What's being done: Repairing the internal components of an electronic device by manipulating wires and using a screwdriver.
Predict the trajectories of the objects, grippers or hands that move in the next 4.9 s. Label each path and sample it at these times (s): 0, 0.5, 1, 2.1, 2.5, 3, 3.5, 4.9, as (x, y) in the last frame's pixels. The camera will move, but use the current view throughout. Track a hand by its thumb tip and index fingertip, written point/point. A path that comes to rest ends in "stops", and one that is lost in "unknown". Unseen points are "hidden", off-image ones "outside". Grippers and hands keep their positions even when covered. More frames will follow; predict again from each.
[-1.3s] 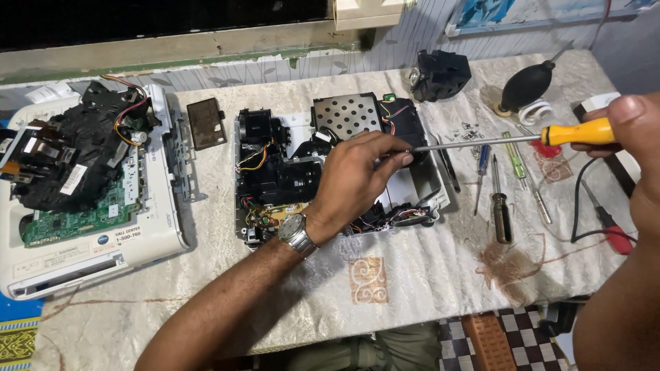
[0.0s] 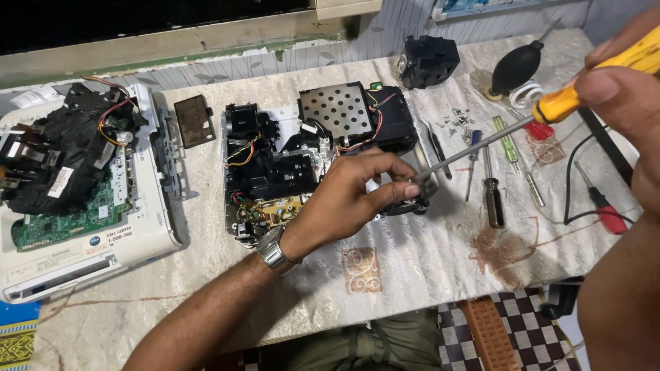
yellow-handled screwdriver: (538, 114) (469, 153) (427, 171) (490, 120) (516, 108) (479, 145) (451, 197) (423, 195)
small metal screw: hidden hidden hidden (373, 185) (357, 164) (384, 173) hidden hidden
left hand: (414, 193)/(418, 182) (394, 214)/(410, 206) (388, 215)/(396, 203) (371, 194)/(380, 179) (357, 177)/(364, 152) (373, 182)/(383, 170) (455, 127)/(461, 125) (325, 226)/(324, 234)
right hand: (587, 73)/(586, 64) (472, 125)/(532, 57) (419, 159)/(470, 89) (535, 73)/(536, 90) (570, 71)/(567, 78) (488, 168)/(496, 159) (441, 200)/(439, 182) (394, 190)/(393, 174)

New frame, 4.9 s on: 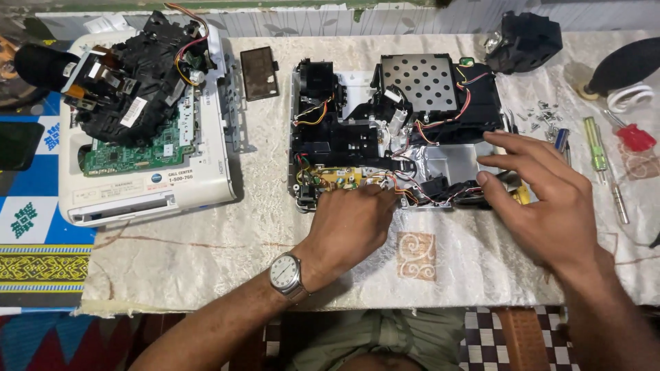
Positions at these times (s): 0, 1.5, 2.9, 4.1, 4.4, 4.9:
left hand: (387, 204)/(383, 212) (403, 203)/(399, 202) (384, 216)/(401, 196) (319, 174)/(339, 160) (290, 158)/(309, 143) (282, 144)/(299, 134)
right hand: (480, 177)/(483, 160) (464, 173)/(461, 162) (480, 158)/(482, 158) (493, 159)/(475, 164) (478, 164)/(476, 168) (412, 204)/(425, 164)

